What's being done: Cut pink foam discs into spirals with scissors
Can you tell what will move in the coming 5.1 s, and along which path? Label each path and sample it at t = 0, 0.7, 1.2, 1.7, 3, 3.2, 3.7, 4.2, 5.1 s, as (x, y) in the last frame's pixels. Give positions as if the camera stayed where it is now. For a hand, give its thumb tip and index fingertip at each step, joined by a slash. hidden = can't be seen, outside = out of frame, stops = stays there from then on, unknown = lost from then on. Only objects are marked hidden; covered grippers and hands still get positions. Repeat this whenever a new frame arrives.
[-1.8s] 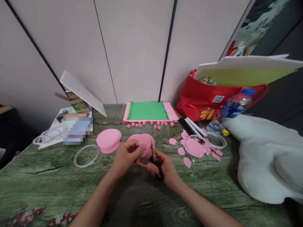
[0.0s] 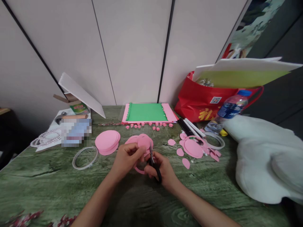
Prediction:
black-handled scissors: (153, 164) (152, 165) (153, 164) (158, 160) (156, 142) (137, 142) (150, 134) (162, 140) (180, 149)
pink foam spiral disc: (144, 147) (145, 148) (143, 150) (143, 153) (139, 146) (135, 150) (138, 152) stops
small pink foam teardrop piece: hidden hidden hidden (130, 134) (119, 134) (114, 132) (137, 139) hidden hidden
left hand: (146, 147)/(142, 160) (144, 147)/(140, 158) (143, 146)/(137, 158) (133, 136)/(130, 148) (122, 137)/(124, 141) (118, 135)/(120, 139) (139, 142)/(139, 149) (132, 149)/(136, 130) (136, 147)/(134, 140)
right hand: (143, 168)/(146, 162) (142, 171)/(145, 161) (141, 166)/(146, 164) (144, 159)/(151, 159) (151, 143)/(148, 137) (144, 144)/(136, 139) (138, 138)/(144, 131) unknown

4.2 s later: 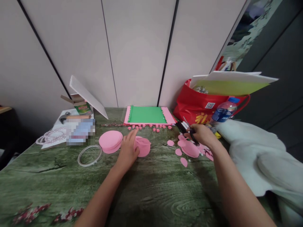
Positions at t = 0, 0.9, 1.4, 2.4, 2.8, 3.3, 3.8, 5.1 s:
black-handled scissors: (163, 138) (179, 148) (163, 159) (165, 146) (164, 146) (165, 146) (174, 143) (156, 160)
pink foam disc: (111, 139) (111, 139) (113, 136) (112, 136) (114, 131) (152, 145) (158, 139) (143, 135)
left hand: (135, 147)/(139, 130) (139, 146)/(137, 140) (121, 139)/(117, 135) (114, 138)/(112, 142) (113, 132)/(113, 134) (148, 143)/(148, 146) (147, 144)/(145, 147) (146, 143)/(146, 151)

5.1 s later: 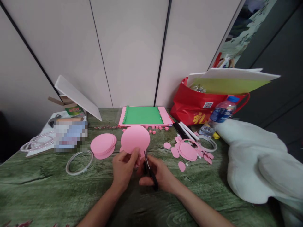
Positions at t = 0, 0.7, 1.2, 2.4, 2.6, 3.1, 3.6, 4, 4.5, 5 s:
black-handled scissors: (149, 170) (150, 168) (151, 167) (150, 166) (150, 166) (151, 165) stops
pink foam disc: (135, 141) (137, 142) (136, 145) (135, 146) (135, 147) (137, 146) (139, 144) stops
left hand: (139, 150)/(139, 158) (139, 149)/(138, 159) (142, 153)/(141, 164) (144, 152)/(143, 165) (145, 154)/(143, 166) (146, 153)/(144, 167) (146, 153)/(144, 166) (147, 154)/(144, 166) (146, 153)/(143, 164) (145, 152)/(143, 164)
right hand: (140, 185)/(142, 169) (141, 182)/(143, 169) (142, 177)/(143, 165) (141, 174)/(145, 167) (140, 173)/(144, 164) (143, 171)/(145, 162) (142, 171)/(146, 164) (143, 170)/(146, 159) (144, 168)/(147, 161) (142, 170)/(146, 163)

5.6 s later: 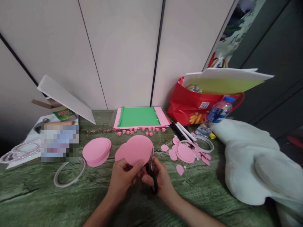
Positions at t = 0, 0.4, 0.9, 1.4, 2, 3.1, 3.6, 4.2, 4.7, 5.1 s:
left hand: (144, 160)/(141, 171) (142, 160)/(139, 171) (142, 159)/(141, 172) (144, 161)/(141, 172) (141, 158)/(137, 170) (142, 159)/(137, 172) (139, 156)/(136, 167) (143, 161)/(137, 171) (142, 160)/(136, 168) (138, 154)/(137, 164)
right hand: (143, 179)/(145, 166) (141, 177)/(146, 168) (138, 180)/(143, 171) (143, 178)/(145, 165) (141, 176)/(146, 168) (142, 174)/(146, 161) (140, 174)/(146, 161) (142, 176)/(147, 159) (141, 175)/(146, 159) (140, 175)/(145, 160)

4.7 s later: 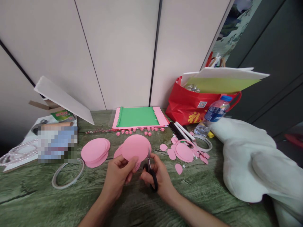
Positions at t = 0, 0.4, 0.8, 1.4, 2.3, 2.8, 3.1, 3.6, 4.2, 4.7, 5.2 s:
left hand: (141, 160)/(134, 168) (137, 154)/(135, 164) (141, 160)/(136, 174) (142, 162)/(138, 172) (139, 156)/(136, 164) (141, 161)/(137, 172) (141, 162)/(136, 171) (140, 160)/(135, 168) (142, 162)/(137, 171) (141, 161)/(135, 170) (140, 159)/(135, 166)
right hand: (139, 174)/(145, 159) (138, 175)/(143, 160) (135, 180)/(141, 163) (140, 178)/(143, 159) (137, 177)/(142, 161) (138, 180)/(143, 159) (138, 178)/(143, 159) (137, 176)/(142, 160) (141, 177)/(144, 158) (139, 177)/(144, 158) (139, 175)/(143, 159)

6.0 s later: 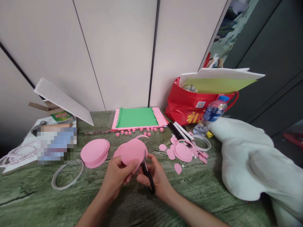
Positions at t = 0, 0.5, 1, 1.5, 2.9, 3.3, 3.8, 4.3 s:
right hand: (137, 178)/(142, 159) (136, 176)/(142, 160) (135, 179)/(140, 162) (139, 177)/(143, 158) (139, 177)/(141, 160) (138, 176)/(142, 163) (136, 180)/(140, 162) (137, 180)/(140, 168)

